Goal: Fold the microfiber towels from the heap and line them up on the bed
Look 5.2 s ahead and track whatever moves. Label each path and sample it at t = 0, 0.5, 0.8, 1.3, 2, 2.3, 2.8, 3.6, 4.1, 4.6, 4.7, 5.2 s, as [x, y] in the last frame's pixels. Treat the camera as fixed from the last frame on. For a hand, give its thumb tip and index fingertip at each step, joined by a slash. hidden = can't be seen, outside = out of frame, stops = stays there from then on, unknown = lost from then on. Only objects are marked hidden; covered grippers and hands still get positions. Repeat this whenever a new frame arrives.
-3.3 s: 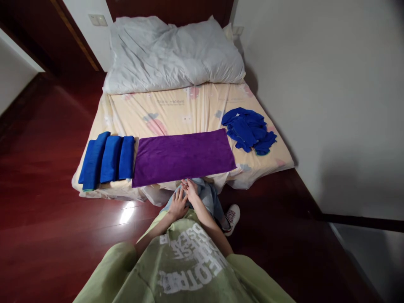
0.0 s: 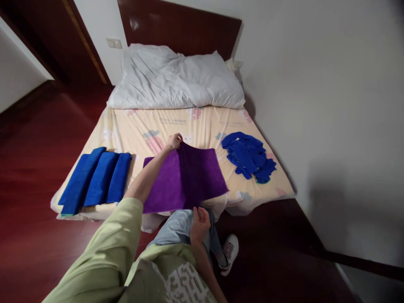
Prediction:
purple microfiber towel: [184, 177] [192, 151] [181, 139] [192, 141] [202, 142] [203, 144] [198, 184] [181, 137] [175, 178] stops
left hand: [182, 141]/[183, 140] [142, 101]/[139, 102] [104, 67]/[102, 71] [116, 69]/[111, 61] [126, 61]/[113, 40] [133, 65]/[122, 51] [117, 156]/[117, 143] [122, 125]/[117, 111] [145, 200]/[144, 195] [143, 203]/[143, 203] [144, 201]/[144, 201] [152, 173]/[151, 176]
right hand: [192, 201]/[195, 200] [253, 156]/[257, 153] [273, 115]/[279, 113] [293, 117]/[297, 110] [320, 118]/[326, 109] [319, 122]/[322, 120] [298, 189]/[297, 178] [233, 139]/[240, 136] [197, 197]/[201, 198] [202, 199]/[204, 200] [201, 197]/[203, 198] [197, 176]/[199, 177]

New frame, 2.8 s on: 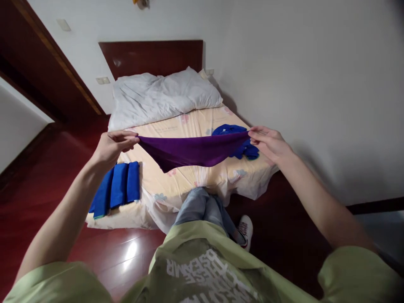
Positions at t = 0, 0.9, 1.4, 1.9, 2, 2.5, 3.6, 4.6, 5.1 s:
purple microfiber towel: [191, 151] [175, 130] [179, 171] stops
left hand: [140, 139]/[137, 135] [134, 129]/[129, 122] [159, 193]/[157, 191] [157, 197]/[157, 198] [158, 195]/[158, 196] [159, 173]/[159, 176] [155, 156]/[156, 159] [162, 157]/[157, 155] [160, 156]/[156, 154]
right hand: [247, 134]/[250, 131] [210, 123]/[215, 120] [201, 181]/[205, 182] [205, 182]/[208, 183] [204, 181]/[206, 182] [197, 167]/[199, 168] [193, 151]/[195, 154] [188, 153]/[189, 147] [191, 164]/[191, 158]

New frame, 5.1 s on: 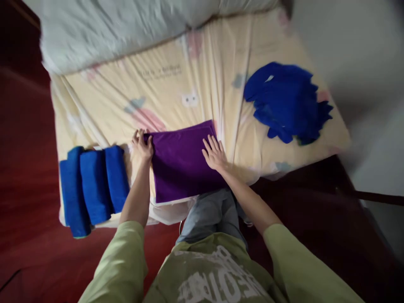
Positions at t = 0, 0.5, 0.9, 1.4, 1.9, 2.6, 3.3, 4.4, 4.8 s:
left hand: [151, 136]/[143, 130] [171, 198]/[169, 184] [158, 211]/[164, 199] [156, 208]/[160, 195] [155, 201]/[161, 191] [156, 197]/[161, 191] [156, 191]/[157, 190] [154, 187]/[155, 186] [154, 188]/[155, 186]
right hand: [203, 151]/[203, 139] [204, 173]/[200, 161] [228, 191]/[218, 183] [231, 187]/[222, 178] [230, 179]/[222, 175] [225, 179]/[222, 177] [224, 173]/[227, 175] [225, 170]/[223, 169] [225, 168]/[224, 167]

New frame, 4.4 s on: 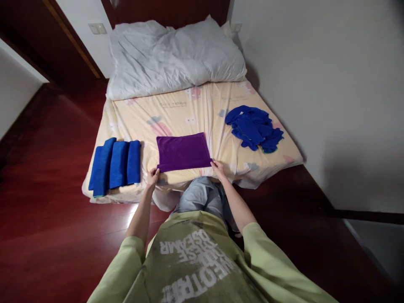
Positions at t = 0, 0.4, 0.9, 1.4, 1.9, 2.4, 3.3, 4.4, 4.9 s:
purple microfiber towel: [184, 152] [183, 153] [183, 153] [184, 152] [184, 153] [184, 154] [182, 161] [182, 161] [182, 167]
left hand: [159, 168]/[160, 170] [160, 169]/[160, 170] [159, 169]/[158, 168] [158, 168]/[157, 168] [162, 172]/[157, 167] [160, 172]/[160, 168] [168, 172]/[172, 163] [161, 186]/[170, 176] [158, 183]/[163, 175]
right hand: [210, 161]/[210, 163] [211, 161]/[211, 162] [211, 161]/[212, 160] [211, 160]/[212, 160] [211, 164]/[213, 161] [210, 163]/[213, 161] [205, 168]/[199, 161] [210, 175]/[201, 169] [212, 173]/[206, 167]

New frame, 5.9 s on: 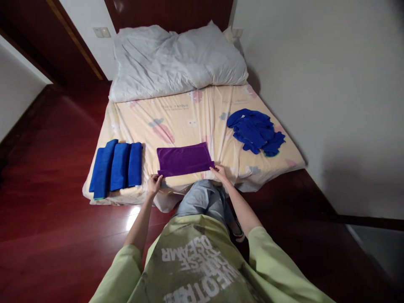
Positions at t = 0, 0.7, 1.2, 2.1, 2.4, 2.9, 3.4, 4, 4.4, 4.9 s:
purple microfiber towel: [184, 160] [184, 159] [184, 160] [182, 164] [184, 172] [185, 172] [183, 169] [182, 170] [183, 171] [182, 173]
left hand: [162, 175]/[160, 177] [160, 172]/[160, 176] [167, 177]/[169, 169] [163, 179]/[169, 169] [162, 188]/[169, 177] [160, 186]/[164, 178] [160, 175]/[160, 178] [160, 177]/[159, 178] [161, 178]/[159, 178] [169, 180]/[170, 173]
right hand: [210, 168]/[215, 172] [209, 164]/[212, 169] [210, 170]/[207, 162] [211, 171]/[204, 164] [212, 178]/[204, 171] [212, 175]/[207, 169] [210, 166]/[210, 169] [208, 166]/[212, 171] [207, 166]/[212, 171] [206, 170]/[202, 164]

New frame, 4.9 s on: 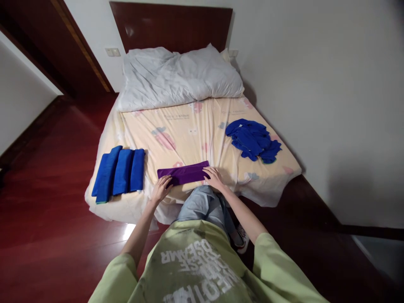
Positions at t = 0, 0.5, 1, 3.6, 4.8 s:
purple microfiber towel: [184, 173] [183, 174] [184, 171] [187, 169] [107, 181]
left hand: [170, 184]/[171, 178] [168, 187]/[173, 177] [164, 180]/[163, 174] [164, 176]/[167, 176] [128, 212]/[130, 200]
right hand: [206, 175]/[202, 170] [208, 179]/[200, 172] [206, 172]/[205, 166] [199, 162]/[204, 164] [148, 176]/[151, 172]

